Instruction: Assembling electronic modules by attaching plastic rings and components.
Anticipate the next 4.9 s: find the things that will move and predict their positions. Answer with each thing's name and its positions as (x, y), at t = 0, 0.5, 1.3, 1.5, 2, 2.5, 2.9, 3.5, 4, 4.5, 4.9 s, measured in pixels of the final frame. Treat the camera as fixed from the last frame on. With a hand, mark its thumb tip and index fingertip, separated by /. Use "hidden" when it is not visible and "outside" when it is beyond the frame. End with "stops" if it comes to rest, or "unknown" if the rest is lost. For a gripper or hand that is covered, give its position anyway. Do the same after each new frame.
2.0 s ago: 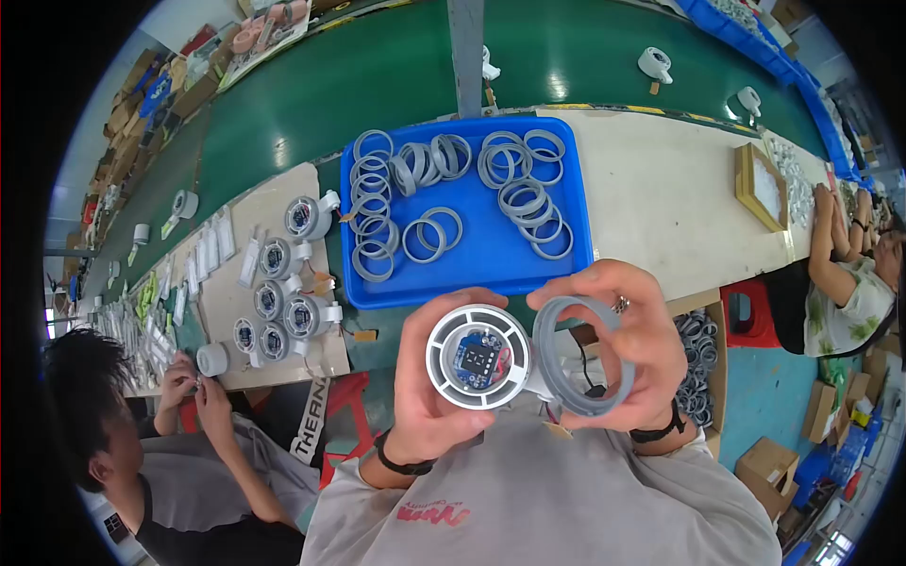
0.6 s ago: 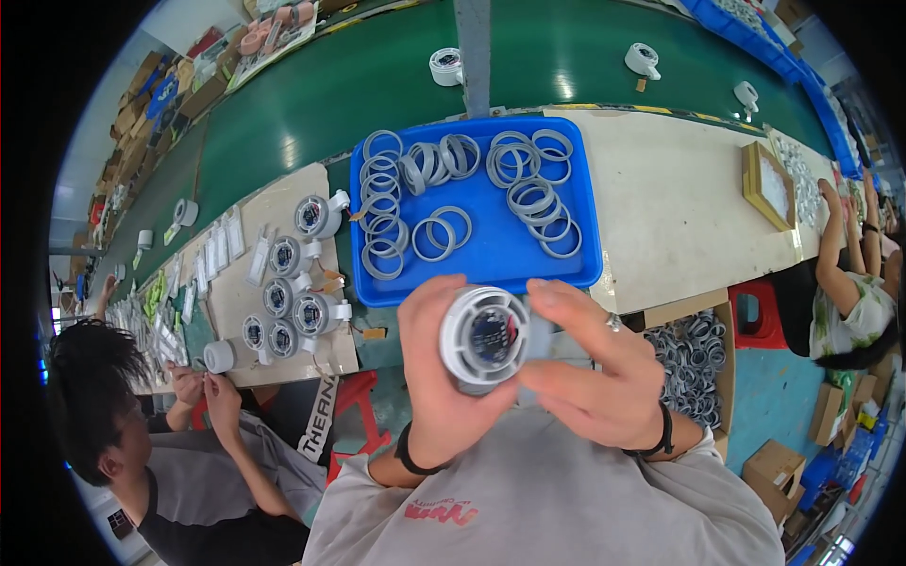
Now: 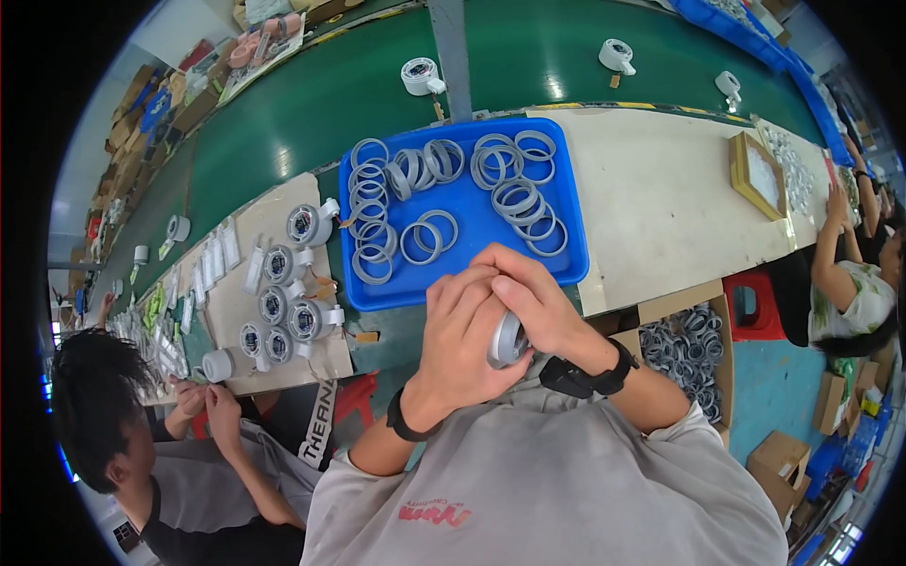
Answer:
white round electronic module: (498, 337) (485, 357) (317, 264) (313, 262) stops
gray plastic ring: (508, 338) (494, 352) (312, 265) stops
blue plastic tray: (463, 211) (463, 211) (463, 211) (463, 211) (508, 239) (492, 222) stops
white round electronic module: (419, 75) (419, 75) (419, 75) (419, 75) (419, 75) (419, 75) (419, 75) (419, 75) (338, 120) (430, 333) (470, 346)
gray plastic ring: (515, 197) (515, 197) (515, 197) (515, 197) (565, 212) (555, 210) (558, 207) (365, 105) (329, 116) (458, 306) (582, 319)
gray plastic ring: (420, 243) (420, 243) (420, 243) (420, 243) (489, 276) (483, 279) stops
gray plastic ring: (437, 232) (437, 232) (437, 232) (437, 232) (504, 262) stops
left hand: (523, 341)/(517, 284) (497, 389)/(476, 305) (331, 286)/(310, 246) (301, 277)/(306, 242) (476, 351)/(483, 326) (461, 337)/(457, 316) (454, 325)/(447, 307) (415, 320)/(411, 307) (429, 337)/(409, 323) (447, 401)/(413, 283) (492, 407)/(455, 290)
right hand: (494, 280)/(472, 278) (474, 371)/(463, 339) (515, 314)/(509, 304) (526, 275)/(522, 249) (636, 244)/(633, 211) (623, 242)/(625, 214) (567, 229)/(568, 210) (353, 137)/(346, 84) (338, 122)/(323, 111) (475, 376)/(422, 284) (591, 389)/(583, 247)

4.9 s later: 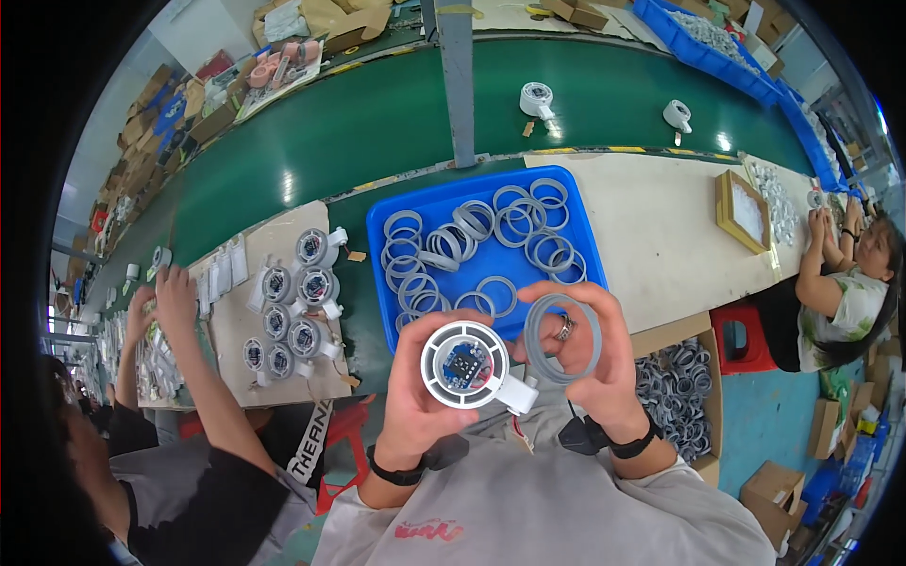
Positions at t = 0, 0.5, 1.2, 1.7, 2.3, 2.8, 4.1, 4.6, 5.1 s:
white round electronic module: (464, 364) (520, 347) (517, 341) (517, 336) (517, 343) (540, 373) (342, 320) stops
gray plastic ring: (562, 338) (611, 332) (619, 343) (600, 352) (598, 359) (552, 377) (339, 320) stops
left hand: (482, 419)/(453, 315) (523, 409)/(495, 301) (520, 404)/(494, 297) (533, 393)/(489, 291) (542, 397)/(494, 302) (546, 379)/(545, 328) (445, 335)/(447, 306) (476, 355)/(473, 334) (489, 345)/(493, 331)
right hand: (570, 400)/(564, 278) (569, 385)/(601, 330) (566, 409)/(618, 355) (555, 418)/(593, 359) (555, 419)/(580, 381) (534, 325)/(517, 297) (476, 319)/(466, 290) (510, 307)/(501, 284) (501, 347)/(478, 297)

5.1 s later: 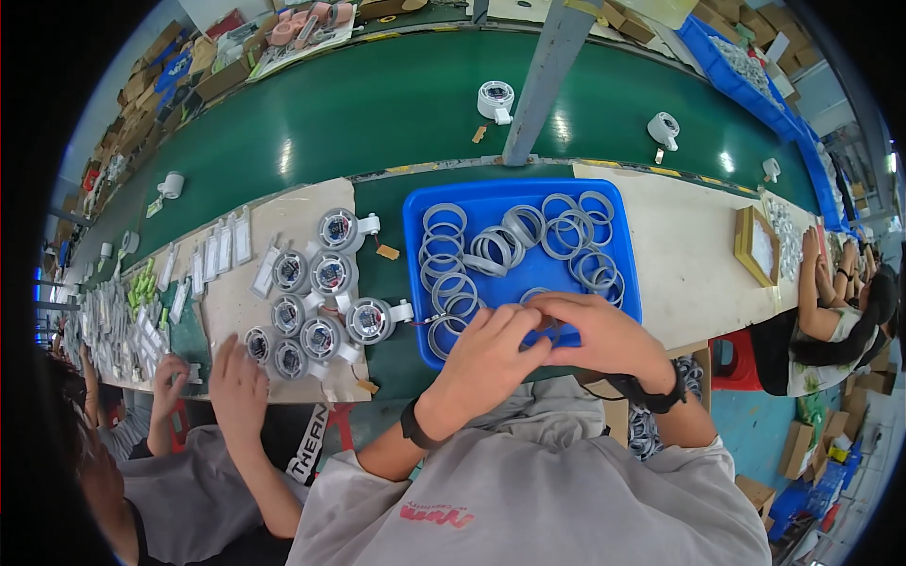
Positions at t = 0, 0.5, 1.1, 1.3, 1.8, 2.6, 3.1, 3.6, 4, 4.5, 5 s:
white round electronic module: (494, 99) (494, 99) (494, 99) (473, 110) (377, 96) (567, 353) (608, 368) (614, 361) (599, 358) (615, 378) (379, 268)
gray plastic ring: (545, 323) (561, 337) (457, 87) (437, 86) (368, 86) (709, 348) (719, 365) (707, 377) (663, 368) (632, 382) (376, 266)
left hand: (534, 360)/(541, 347) (567, 385)/(579, 357) (399, 344)/(380, 328) (384, 341)/(372, 319) (363, 302)/(338, 275) (589, 404)/(565, 311) (632, 419)/(604, 319) (641, 408)/(603, 310) (612, 391)/(614, 323) (617, 389)/(645, 343) (407, 292)/(363, 244)
right hand: (548, 363)/(528, 310) (590, 400)/(547, 339) (437, 95)/(437, 83) (450, 93)/(456, 88) (362, 144)/(359, 125) (663, 384)/(675, 299) (681, 408)/(716, 322) (667, 425)/(707, 362) (629, 409)/(658, 383) (628, 330)/(600, 312) (638, 326)/(635, 300)

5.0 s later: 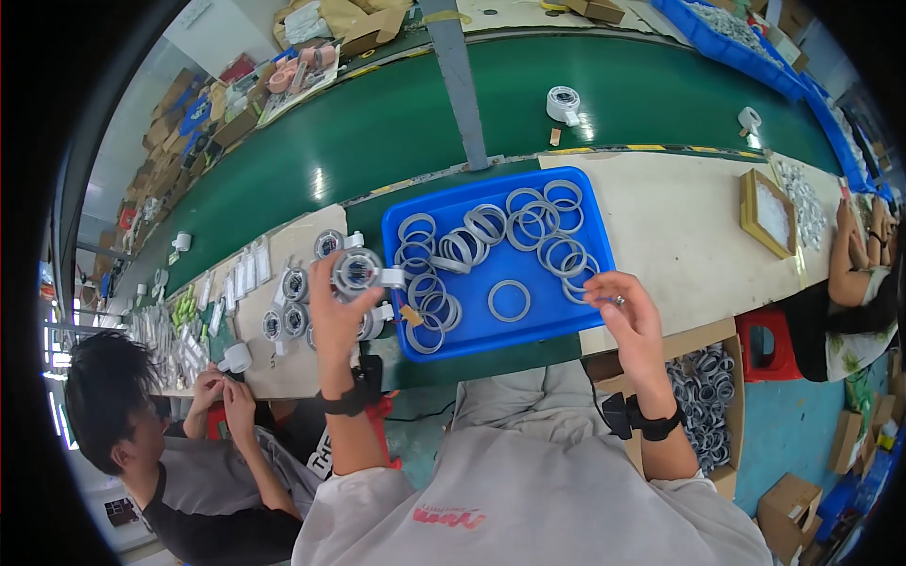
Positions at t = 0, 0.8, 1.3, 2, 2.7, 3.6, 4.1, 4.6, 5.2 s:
white round electronic module: (562, 103) (562, 103) (562, 103) (562, 103) (539, 199) (554, 339) (560, 353) (550, 369) (572, 350)
gray plastic ring: (510, 300) (512, 314) (559, 333) (592, 104) (542, 176) (571, 327) (579, 336) (878, 360) (730, 321)
left hand: (382, 292)/(346, 255) (491, 345)/(508, 320) (546, 369)/(536, 337) (496, 349)/(457, 295) (522, 345)/(482, 273) (567, 361)/(543, 280) (565, 380)/(537, 291) (556, 422)/(527, 315) (578, 409)/(563, 306)
right hand: (601, 308)/(596, 281) (525, 299)/(516, 288) (562, 385)/(542, 295) (587, 134)/(580, 95) (554, 206)/(528, 168) (558, 361)/(525, 298) (561, 365)/(537, 295) (880, 398)/(865, 240) (762, 442)/(789, 265)

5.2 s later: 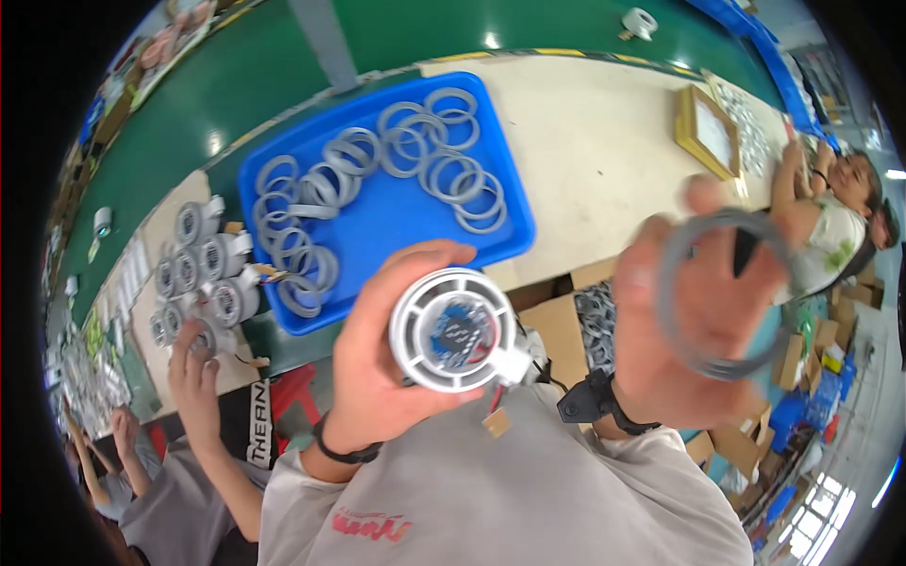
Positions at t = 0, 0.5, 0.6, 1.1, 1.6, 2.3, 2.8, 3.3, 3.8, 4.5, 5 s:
white round electronic module: (453, 330) (416, 322) (407, 318) (399, 319) (457, 317) (422, 333) (157, 248) (171, 219) stops
gray plastic ring: (726, 294) (553, 352) (548, 348) (524, 346) (471, 319) (442, 327) (150, 247) (169, 218) stops
white round electronic module: (638, 23) (638, 23) (638, 23) (638, 23) (638, 23) (638, 23) (638, 23) (638, 23) (638, 23) (638, 23) outside
gray plastic ring: hidden (449, 181) (449, 181) (449, 181) (449, 181) (449, 181) (449, 181) (449, 181) (444, 177) (567, 5) outside
left hand: (482, 395)/(438, 256) (463, 396)/(392, 244) (450, 402)/(382, 236) (446, 402)/(366, 247) (474, 335)/(465, 265) (394, 333)/(433, 267) (170, 243)/(148, 230) (178, 225)/(160, 208) (378, 260)/(371, 195) (386, 275)/(361, 212) (349, 279)/(345, 240)
right hand: (756, 475)/(809, 207) (498, 459)/(588, 304) (491, 450)/(587, 309) (477, 424)/(529, 321) (455, 284)/(435, 234) (418, 333)/(408, 293) (575, 200)/(562, 175) (492, 218)/(490, 209) (463, 214)/(464, 202) (566, 26)/outside (542, 12)/(538, 0)

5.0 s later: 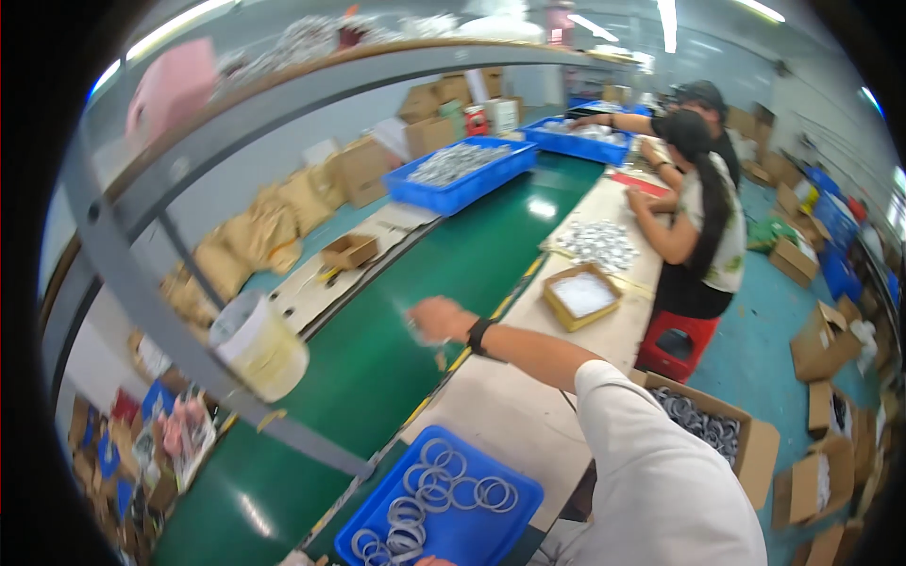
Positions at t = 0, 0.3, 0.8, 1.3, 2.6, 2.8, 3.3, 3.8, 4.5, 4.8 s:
white round electronic module: (428, 328) (496, 548) outside (508, 562) outside outside outside (526, 565) outside outside
gray plastic ring: (413, 320) (478, 535) (537, 540) (564, 528) (542, 558) (543, 561) outside (539, 560) outside outside
left hand: outside/(438, 552) (511, 555)/(447, 520) outside/(471, 548) outside/(480, 538) outside/(460, 548) outside/(463, 548) (534, 563)/(470, 557) (557, 557)/(522, 532) outside/(502, 545) outside/(493, 542)
right hand: (439, 331)/(429, 323) (502, 543)/(461, 534) outside/(495, 531) (604, 545)/(530, 481) outside/(547, 540) outside/(550, 543) outside/(522, 560) (508, 539)/(487, 544) outside/(504, 565) outside/(484, 564)

